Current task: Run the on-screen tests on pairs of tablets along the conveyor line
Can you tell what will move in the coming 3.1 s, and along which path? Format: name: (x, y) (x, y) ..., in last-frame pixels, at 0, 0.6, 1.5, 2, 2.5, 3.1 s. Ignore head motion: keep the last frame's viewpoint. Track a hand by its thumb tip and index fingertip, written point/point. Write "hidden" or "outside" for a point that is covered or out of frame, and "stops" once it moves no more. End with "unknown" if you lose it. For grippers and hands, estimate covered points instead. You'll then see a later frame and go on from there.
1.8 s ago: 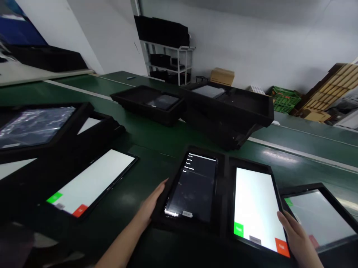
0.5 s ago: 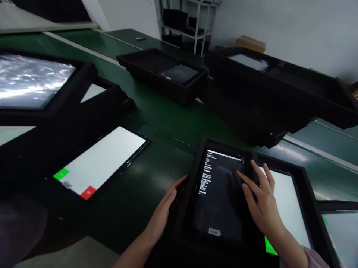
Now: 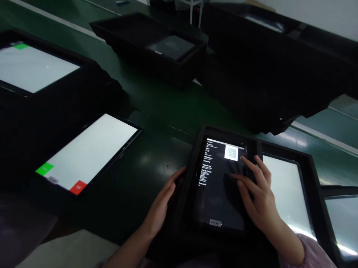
right hand: (240, 181)/(230, 176) (204, 207)/(202, 196) (234, 168)/(230, 156) (240, 165)/(234, 154) (238, 170)/(230, 163) (237, 170)/(228, 161)

